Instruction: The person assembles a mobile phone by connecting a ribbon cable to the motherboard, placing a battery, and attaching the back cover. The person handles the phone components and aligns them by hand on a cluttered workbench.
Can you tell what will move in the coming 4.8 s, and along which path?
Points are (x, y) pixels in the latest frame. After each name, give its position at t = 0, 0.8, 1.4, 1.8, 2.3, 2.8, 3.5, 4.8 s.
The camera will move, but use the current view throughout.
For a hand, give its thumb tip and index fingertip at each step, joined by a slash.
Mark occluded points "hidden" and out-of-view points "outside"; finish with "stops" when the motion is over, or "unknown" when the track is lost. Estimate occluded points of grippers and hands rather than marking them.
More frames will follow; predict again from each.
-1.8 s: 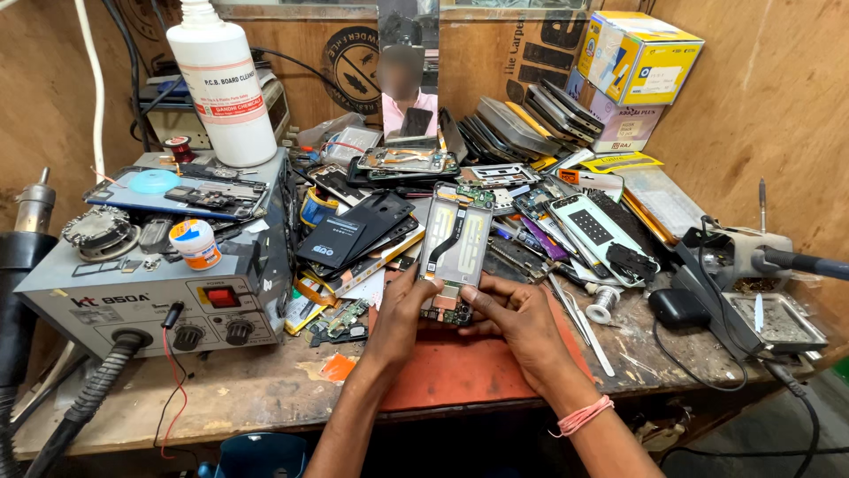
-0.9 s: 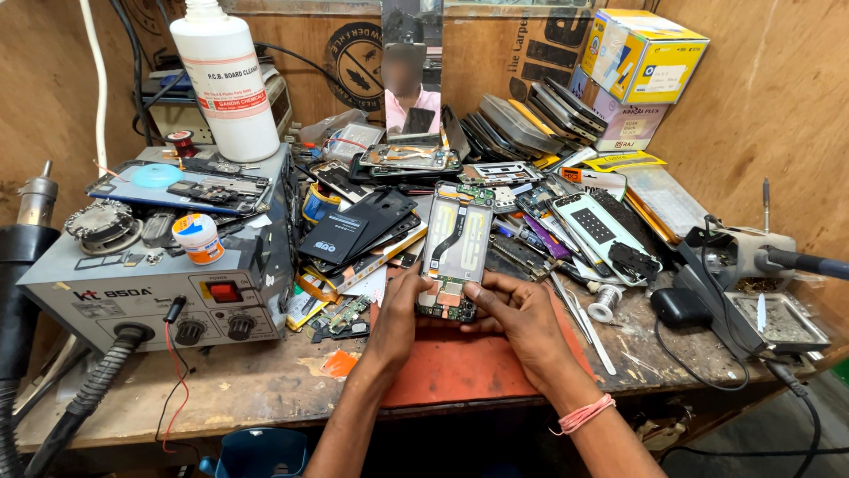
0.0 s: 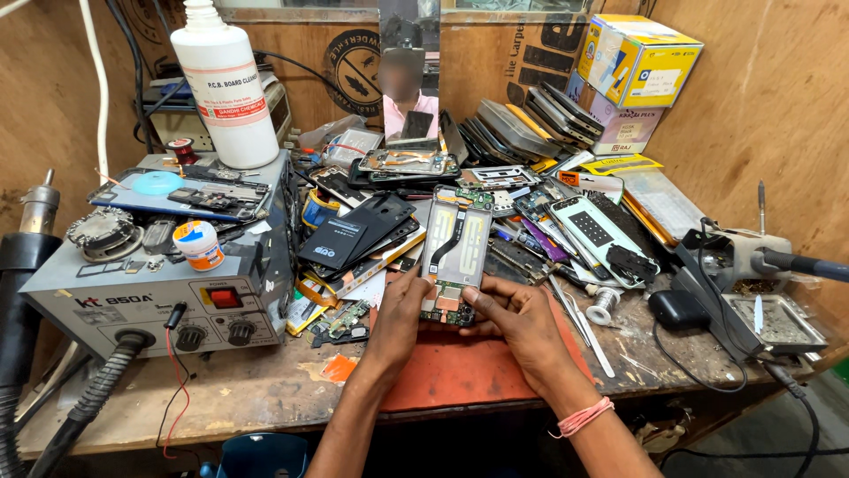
left hand: (426, 277)/(447, 286) (428, 271)/(451, 280) (430, 267)/(432, 259) (435, 285)/(443, 272) (437, 283)/(438, 268) (435, 279)/(437, 267) (434, 279)/(431, 267) (440, 279)/(439, 276)

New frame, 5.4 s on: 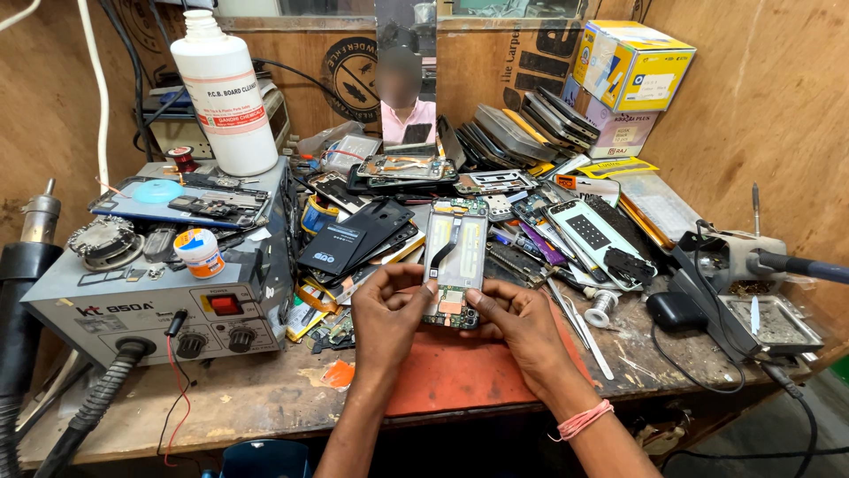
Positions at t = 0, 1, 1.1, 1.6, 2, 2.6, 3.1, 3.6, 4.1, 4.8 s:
left hand: (431, 284)/(424, 271) (427, 285)/(423, 265) (427, 285)/(423, 264) (430, 285)/(422, 264) (429, 285)/(425, 265) (430, 284)/(426, 266) (426, 286)/(428, 265) (433, 290)/(436, 275) (437, 298)/(438, 283) (434, 299)/(439, 284)

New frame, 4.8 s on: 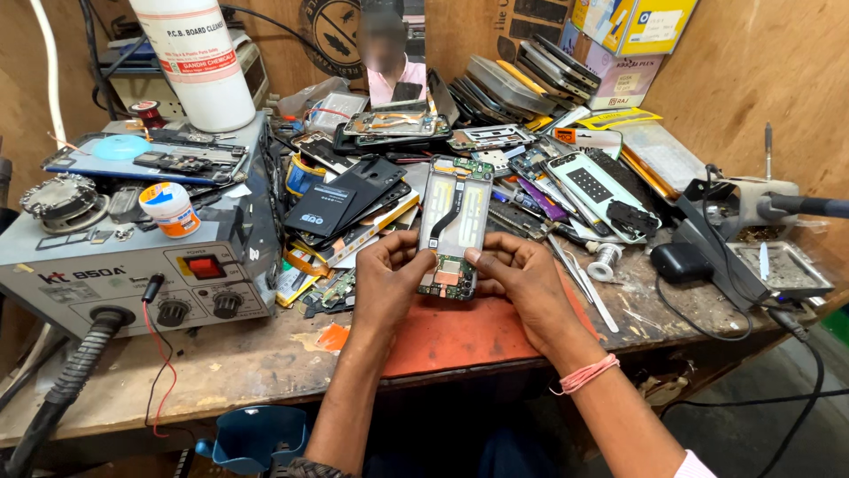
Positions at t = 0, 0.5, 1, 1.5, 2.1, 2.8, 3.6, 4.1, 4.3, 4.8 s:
opened smartphone chassis with ribbon cable: (454, 227) (453, 227) (453, 227) (455, 227) (454, 227) (451, 234) (442, 255) (451, 245) (453, 242) (458, 226)
left hand: (431, 255)/(435, 239) (429, 252)/(436, 241) (429, 256)/(432, 231) (421, 246)/(435, 231) (429, 244)/(436, 233) (435, 240)/(439, 242) (425, 227)/(435, 238) (449, 243)/(443, 240) stops

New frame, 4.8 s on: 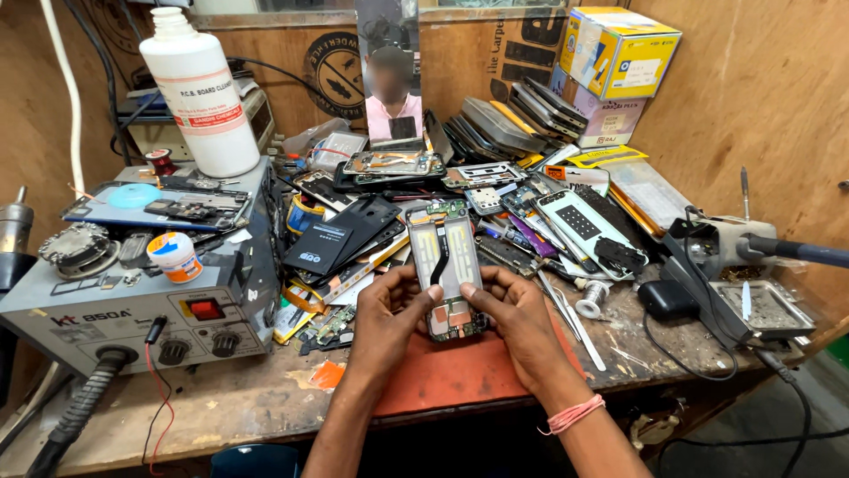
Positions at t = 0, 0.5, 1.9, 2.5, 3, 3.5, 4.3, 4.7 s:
opened smartphone chassis with ribbon cable: (447, 270) (444, 270) (442, 305) (439, 329) (443, 327) (457, 324) stops
left hand: (438, 292)/(436, 276) (426, 283)/(430, 263) (411, 295)/(430, 269) (417, 296)/(414, 281) (434, 306)/(436, 285) (427, 305)/(427, 282) (405, 301)/(407, 281) (342, 347)/(339, 323)
right hand: (468, 291)/(462, 278) (461, 301)/(456, 287) (492, 276)/(489, 256) (447, 368)/(446, 294) (443, 351)/(452, 295) (537, 267)/(518, 251) (495, 289)/(491, 288) (499, 287)/(496, 287)

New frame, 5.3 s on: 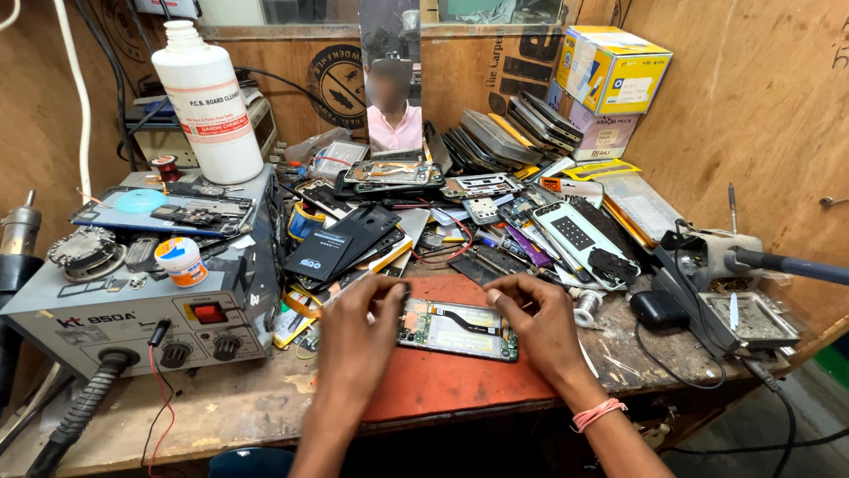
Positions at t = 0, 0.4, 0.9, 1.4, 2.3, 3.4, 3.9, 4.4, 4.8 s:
small black plastic cover piece: (402, 295) (470, 287) (487, 288) (519, 301) (512, 317) (498, 316) (497, 307) (498, 300) (501, 298)
left hand: (399, 290)/(398, 289) (461, 282)/(458, 278) (464, 303)/(457, 305) (497, 356)/(494, 315) (501, 366)/(495, 313) (483, 323)/(477, 319) (475, 303)/(467, 301) (408, 295)/(400, 291) (406, 287)/(401, 284)
right hand: (493, 295)/(490, 291) (478, 310)/(485, 297) (506, 288)/(510, 273) (535, 278)/(531, 271) (518, 292)/(516, 283) (508, 290)/(508, 277) (513, 286)/(512, 271) (533, 289)/(523, 284) (535, 304)/(518, 289)

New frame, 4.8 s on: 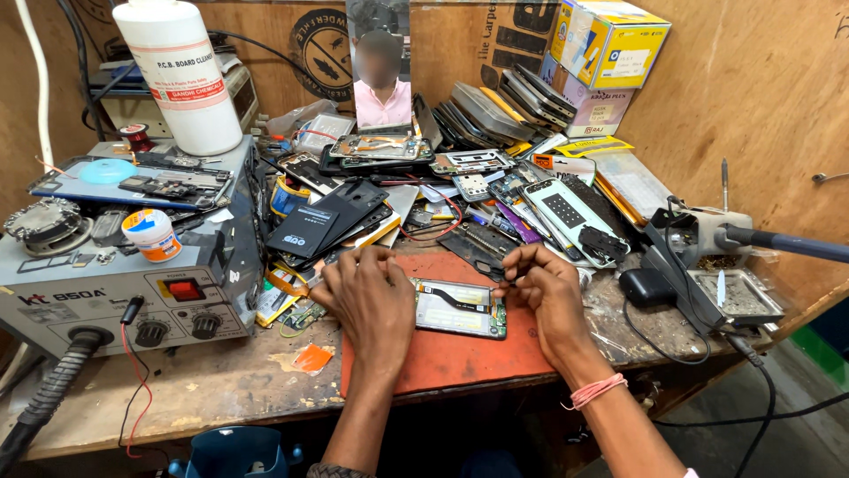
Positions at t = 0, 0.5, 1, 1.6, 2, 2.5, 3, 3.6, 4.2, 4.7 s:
small black plastic cover piece: (491, 275) (482, 276) (480, 269) (480, 271) (501, 278) (491, 290) (485, 295) (481, 295) stops
left hand: (393, 264)/(387, 261) (471, 287)/(466, 276) (462, 273)/(458, 271) (465, 276)/(466, 253) (473, 304)/(476, 294) (488, 317)/(473, 273) (471, 304)/(479, 270) (475, 297)/(473, 264) (470, 292)/(466, 262) (467, 290)/(464, 260)
right hand: (526, 281)/(509, 266) (516, 274)/(499, 256) (503, 270)/(498, 261) (496, 279)/(485, 253) (509, 269)/(503, 261) (496, 286)/(496, 264) (494, 294)/(484, 262) (491, 297)/(480, 265) (485, 315)/(473, 264) (472, 329)/(472, 262)

